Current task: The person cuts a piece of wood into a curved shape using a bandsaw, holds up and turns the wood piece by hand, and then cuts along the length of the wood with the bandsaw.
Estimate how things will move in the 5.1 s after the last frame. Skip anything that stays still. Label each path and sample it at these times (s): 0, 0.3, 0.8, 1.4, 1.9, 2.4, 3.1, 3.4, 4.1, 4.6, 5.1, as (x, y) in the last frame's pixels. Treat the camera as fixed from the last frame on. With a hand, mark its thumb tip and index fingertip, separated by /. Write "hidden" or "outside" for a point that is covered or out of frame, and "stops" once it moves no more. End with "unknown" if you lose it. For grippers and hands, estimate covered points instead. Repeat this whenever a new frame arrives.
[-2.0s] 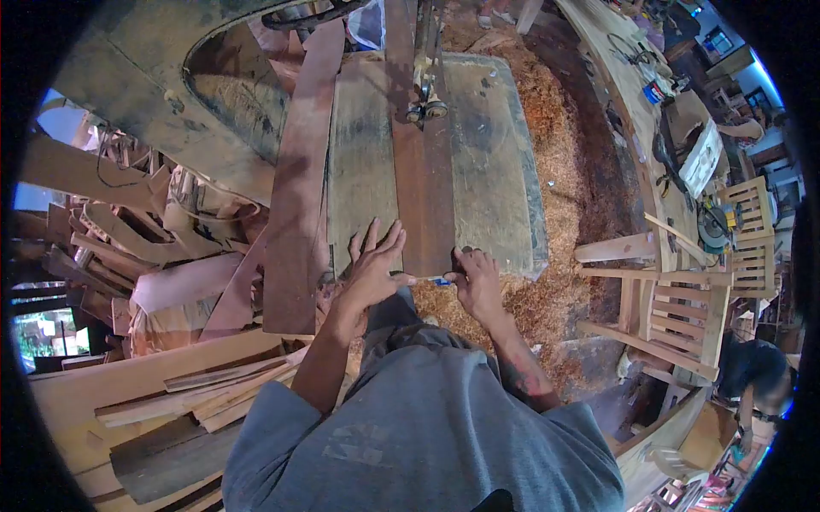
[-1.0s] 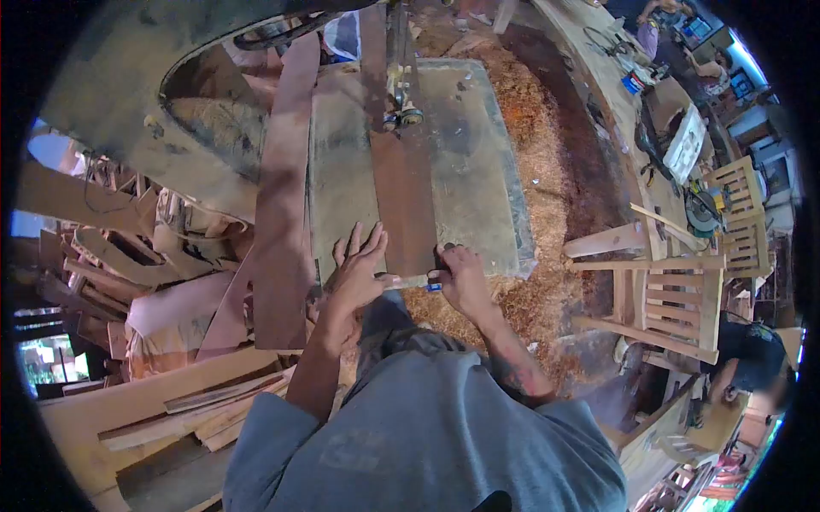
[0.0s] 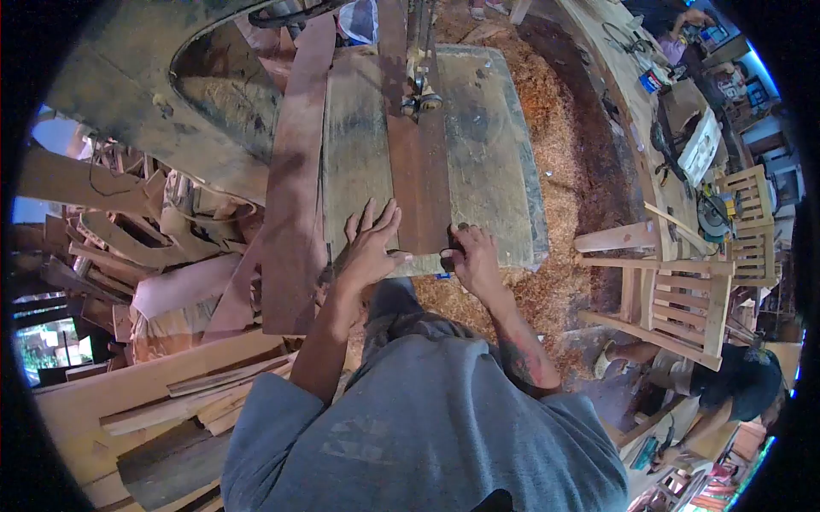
dark reddish-brown wooden plank: (414, 129) (414, 128) (413, 124) (413, 122) (414, 117) (412, 116) (412, 115) (411, 113) (411, 110) (411, 103) (411, 99)
right hand: (449, 254)/(453, 230) (449, 251)/(454, 228) (447, 246)/(451, 223) (449, 237)/(452, 214) (446, 232)/(451, 208) (445, 227)/(450, 204) (446, 223)/(451, 200) (445, 222)/(449, 197) (445, 215)/(449, 192) (444, 209)/(450, 186) (446, 205)/(449, 183)

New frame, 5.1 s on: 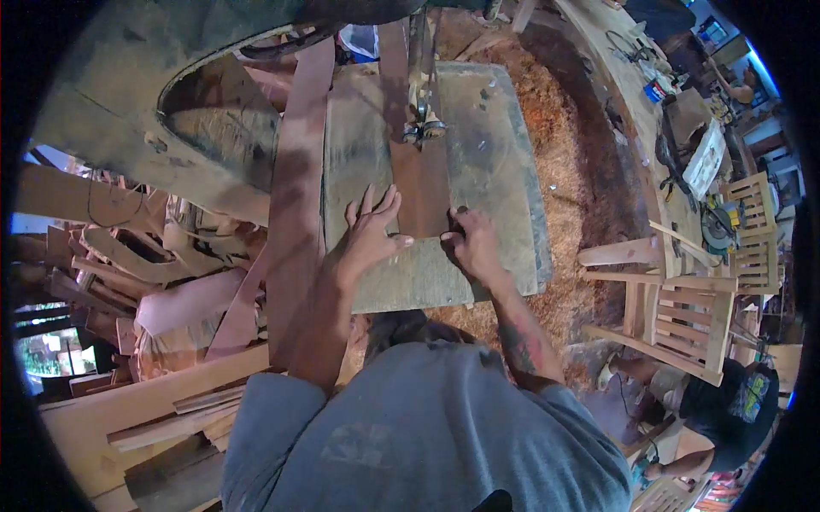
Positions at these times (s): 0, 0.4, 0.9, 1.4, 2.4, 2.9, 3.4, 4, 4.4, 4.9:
right hand: (450, 237)/(454, 214) (448, 234)/(451, 214) (448, 230)/(451, 209) (448, 225)/(452, 204) (446, 215)/(451, 195) (447, 210)/(451, 188) stops

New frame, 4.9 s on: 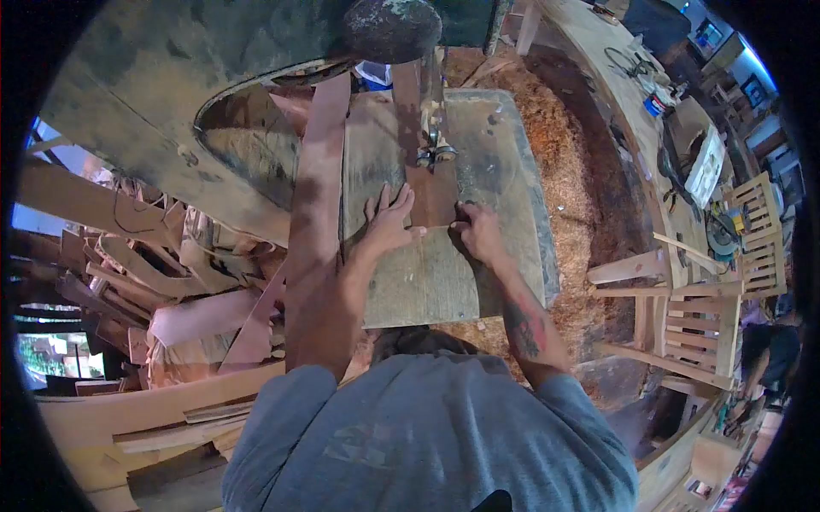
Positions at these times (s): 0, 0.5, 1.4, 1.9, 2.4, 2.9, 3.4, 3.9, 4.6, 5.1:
left hand: (422, 236)/(409, 191) (427, 262)/(412, 220) (390, 176)/(391, 153) (400, 168)/(397, 149) (397, 162)/(396, 144) (400, 164)/(397, 143) (401, 171)/(399, 149) (401, 166)/(397, 144) (401, 172)/(395, 149) (404, 181)/(396, 157)
right hand: (456, 226)/(460, 207) (456, 253)/(461, 235) (463, 233)/(467, 214) (463, 221)/(466, 204) (468, 213)/(467, 198) (427, 224)/(473, 201) (426, 231)/(473, 207) (430, 223)/(471, 197) (432, 229)/(476, 201) (437, 239)/(477, 211)

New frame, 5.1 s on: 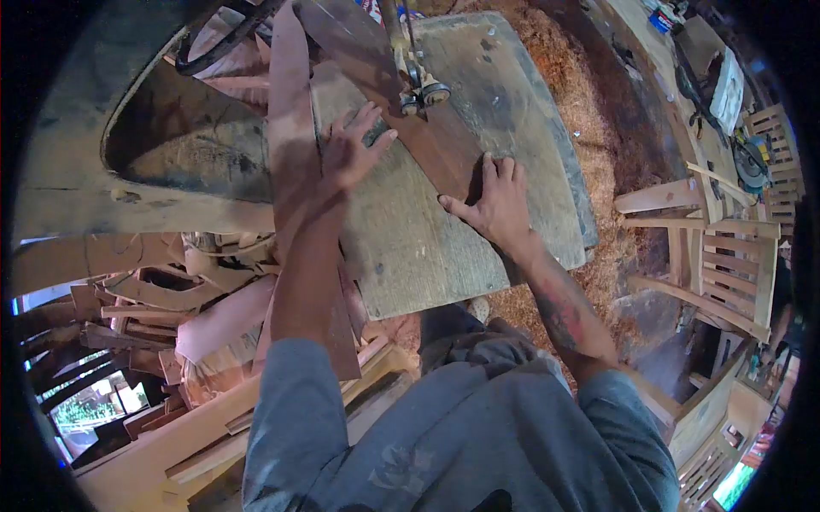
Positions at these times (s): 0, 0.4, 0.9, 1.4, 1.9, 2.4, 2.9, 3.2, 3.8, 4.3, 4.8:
dark reddish-brown wooden plank: (397, 97) (393, 91) (392, 91) (391, 86) (389, 77) (386, 81) (383, 78) (380, 77) (382, 78) (382, 78) (389, 80)
left hand: (392, 136)/(377, 110) (388, 129)/(371, 104) (389, 125)/(372, 99) (386, 121)/(371, 93) (384, 116)/(368, 91) (384, 112)/(366, 89) (386, 109)/(367, 87) (386, 111)/(367, 89) stops
right hand: (445, 202)/(490, 158) (444, 189)/(485, 142) (484, 164)/(484, 141) (482, 157)/(482, 137) (482, 148)/(480, 126) (481, 144)/(478, 123) (478, 142)/(477, 122) (479, 142)/(478, 122) (440, 172)/(485, 127) (440, 172)/(480, 120) (476, 143)/(475, 121)

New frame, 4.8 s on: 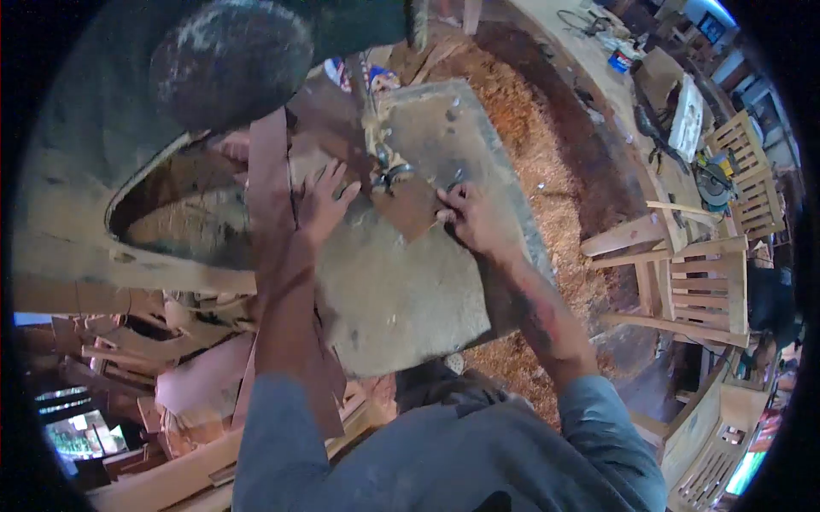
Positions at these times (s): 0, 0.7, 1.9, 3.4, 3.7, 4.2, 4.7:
right hand: (439, 216)/(438, 194) (409, 264)/(452, 220) (413, 249)/(446, 196) (439, 209)/(440, 190) stops

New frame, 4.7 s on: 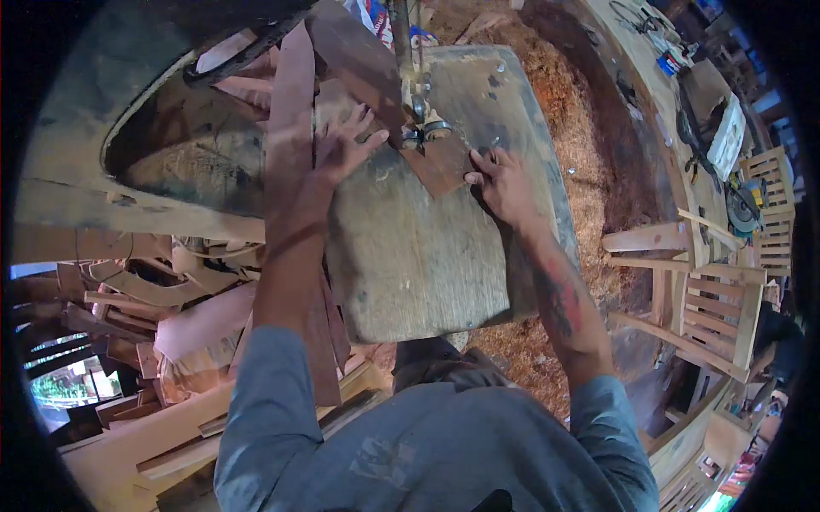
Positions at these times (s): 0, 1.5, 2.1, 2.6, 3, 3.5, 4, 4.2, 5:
dark reddish-brown wooden plank: (384, 104) (396, 96) (397, 98) (404, 97) (408, 93) (417, 86) (450, 80) (457, 76) (518, 202)
left hand: (385, 138)/(370, 115) (387, 130)/(378, 108) (386, 130)/(378, 107) (387, 128)/(383, 106) (389, 117)/(386, 95) (385, 104)/(385, 79) (318, 131)/(303, 105) (287, 199)/(272, 174) (477, 368)/(475, 356)
right hand: (469, 177)/(472, 153) (466, 179)/(471, 157) (461, 179)/(471, 155) (460, 179)/(471, 158) (461, 175)/(470, 156) (454, 155)/(456, 134) (479, 128)/(486, 110) (481, 128)/(504, 114) (497, 362)/(531, 342)

